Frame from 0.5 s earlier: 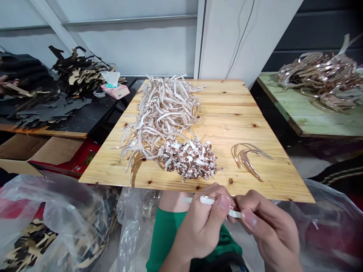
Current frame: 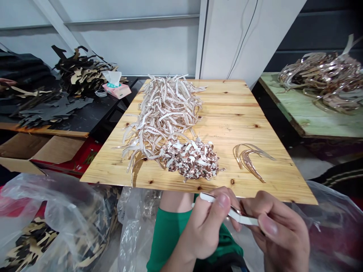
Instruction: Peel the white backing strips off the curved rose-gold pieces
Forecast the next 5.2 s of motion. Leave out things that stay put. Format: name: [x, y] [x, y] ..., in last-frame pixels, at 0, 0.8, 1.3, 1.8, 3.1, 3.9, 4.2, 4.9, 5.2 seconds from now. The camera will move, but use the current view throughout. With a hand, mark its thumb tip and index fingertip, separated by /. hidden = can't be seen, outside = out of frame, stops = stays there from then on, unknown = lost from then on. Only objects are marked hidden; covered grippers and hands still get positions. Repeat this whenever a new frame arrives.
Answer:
curved rose-gold piece: [222, 202] [220, 199] [222, 197] [217, 200] [198, 197] [197, 197] [194, 199] [195, 188] [195, 185]
white backing strip: [247, 221] [239, 213] [242, 211] [247, 216] [233, 200] [224, 197] [227, 196] [221, 193] [220, 190]
left hand: [224, 194]/[237, 226] [216, 184]/[225, 218] [216, 182]/[223, 215] [210, 181]/[214, 218] [184, 173]/[189, 204] [176, 185]/[194, 209] [194, 194]/[205, 212] [193, 177]/[201, 202] [192, 174]/[200, 199]
right hand: [263, 218]/[259, 235] [251, 207]/[250, 224] [256, 202]/[254, 221] [267, 202]/[265, 220] [301, 202]/[248, 202] [218, 193]/[222, 196] [220, 193]/[225, 199] [224, 188]/[222, 202] [224, 186]/[222, 201]

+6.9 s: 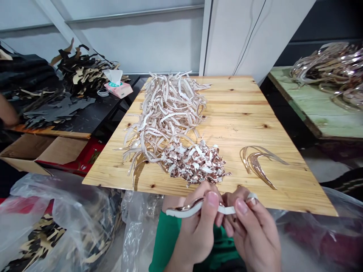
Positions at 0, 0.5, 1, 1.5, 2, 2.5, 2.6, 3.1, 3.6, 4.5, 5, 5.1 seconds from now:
curved rose-gold piece: [197, 203] [201, 205] [175, 213] [170, 199] [154, 46] hidden hidden hidden hidden hidden hidden hidden
curved rose-gold piece: [254, 161] [254, 161] [254, 161] [255, 159] [255, 157] [269, 155] [289, 152] [244, 180] [237, 233] [222, 247] [214, 230] [215, 231]
white backing strip: [238, 207] [270, 203] hidden hidden hidden hidden hidden hidden hidden hidden hidden hidden
left hand: [212, 192]/[218, 220] [185, 188]/[194, 213] [141, 193]/[157, 220] [139, 199]/[154, 207] [177, 66]/[165, 80] [223, 75]/[210, 95] [273, 125]/[266, 143] [259, 159]/[260, 181] [270, 182]/[256, 202] [243, 199]/[233, 221] [230, 200]/[215, 222] [228, 199]/[214, 222]
right hand: [234, 199]/[230, 219] [289, 193]/[269, 196] [192, 164]/[200, 138] [225, 152]/[240, 166] [262, 161]/[258, 167] [279, 160]/[270, 166] [300, 160]/[288, 165] [333, 171]/[290, 179] [270, 187]/[256, 194] [244, 204]/[239, 205] [227, 214]/[220, 217] [226, 217]/[220, 218]

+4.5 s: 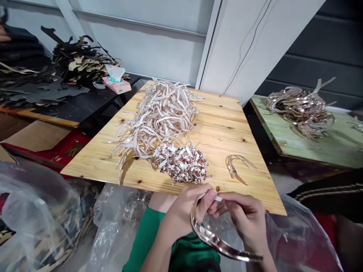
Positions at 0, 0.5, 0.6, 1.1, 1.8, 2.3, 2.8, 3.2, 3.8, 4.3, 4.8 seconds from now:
curved rose-gold piece: [199, 229] [194, 216] [194, 217] [185, 228] [190, 240] [200, 189] [200, 189] [197, 190] [181, 192] [178, 193] [192, 198]
left hand: [219, 190]/[209, 211] [209, 192]/[195, 212] [208, 191]/[194, 211] [202, 193]/[191, 216] [216, 209]/[203, 227] [220, 214]/[206, 230] [224, 229]/[209, 234] [220, 227]/[210, 234] [192, 208]/[186, 227] [205, 205]/[196, 225] [188, 192]/[196, 217]
right hand: [219, 197]/[216, 196] [205, 205]/[200, 207] [204, 207]/[199, 207] [203, 212]/[196, 209] [211, 204]/[209, 206] [216, 235]/[214, 250] [215, 229]/[219, 246] [229, 231]/[228, 240] [226, 208]/[215, 224] [203, 212]/[205, 234] [224, 212]/[220, 234]

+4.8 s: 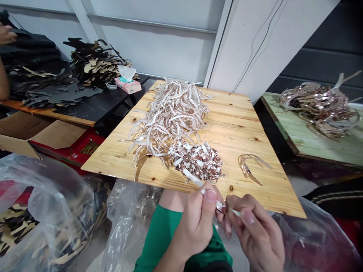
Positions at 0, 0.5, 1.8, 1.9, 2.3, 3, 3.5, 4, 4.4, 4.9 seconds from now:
curved rose-gold piece: [211, 195] [218, 219] [202, 210] [185, 208] [176, 203] [183, 188] [171, 170] [177, 187] [168, 181] [171, 171]
left hand: [209, 189]/[216, 213] [186, 190]/[198, 216] [213, 182]/[221, 195] [204, 177]/[214, 187] [200, 175]/[210, 188] [198, 164]/[203, 180] [190, 163]/[199, 187] [190, 169]/[197, 184] [188, 172]/[197, 183] [184, 165]/[191, 182]
right hand: [245, 209]/[242, 231] [236, 185]/[228, 172] [206, 205]/[207, 227] [206, 204]/[202, 222] [209, 210]/[194, 215] [203, 197]/[189, 199] [201, 207]/[182, 190] [197, 205]/[193, 196] [197, 212]/[194, 189] [196, 212]/[186, 200]

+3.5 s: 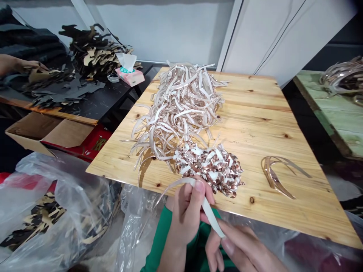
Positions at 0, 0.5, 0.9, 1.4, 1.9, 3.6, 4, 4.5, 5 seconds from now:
curved rose-gold piece: [176, 184] [183, 206] [172, 200] [176, 186] [173, 217] [207, 216] [214, 232] [224, 224] [235, 235]
white backing strip: hidden hidden hidden hidden hidden [240, 255] [247, 259] [253, 242] [245, 243]
left hand: [200, 178]/[212, 206] [201, 186]/[210, 201] [197, 188]/[210, 200] [192, 183]/[202, 201] [192, 191]/[203, 195] [247, 252]/[221, 258] [248, 251]/[235, 266] [212, 212]/[216, 244] [261, 242]/[227, 243]
right hand: [215, 241]/[190, 212] [209, 231]/[205, 218] [209, 244]/[206, 225] [208, 244]/[195, 225] [213, 227]/[207, 222] [247, 269]/outside [248, 255]/outside [280, 236]/[276, 270] [237, 233]/[241, 251]

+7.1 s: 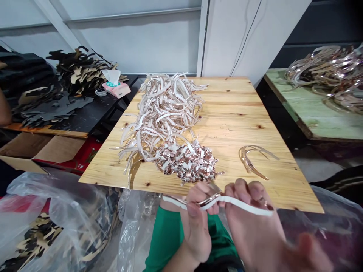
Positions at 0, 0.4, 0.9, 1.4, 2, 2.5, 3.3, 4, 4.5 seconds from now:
curved rose-gold piece: [206, 201] [205, 205] [219, 199] [218, 201] [219, 206] [219, 203] [215, 196] [212, 195] [209, 233]
white backing strip: [247, 207] [241, 213] [234, 206] [240, 208] [244, 222] [241, 219] [238, 209] [279, 197] hidden
left hand: [189, 203]/[212, 218] [213, 209]/[212, 216] [212, 190]/[218, 212] [202, 189]/[215, 215] [222, 209]/[222, 216] [212, 191]/[217, 217] [208, 180]/[210, 207] [197, 176]/[206, 202] [193, 204]/[207, 235]
right hand: [308, 236]/[262, 209] [225, 203]/[221, 212] [232, 199]/[228, 216] [256, 201]/[253, 224] [263, 215]/[256, 239] [268, 216]/[261, 240] [267, 205]/[261, 226] [296, 197]/[278, 208] [210, 168]/[204, 151]

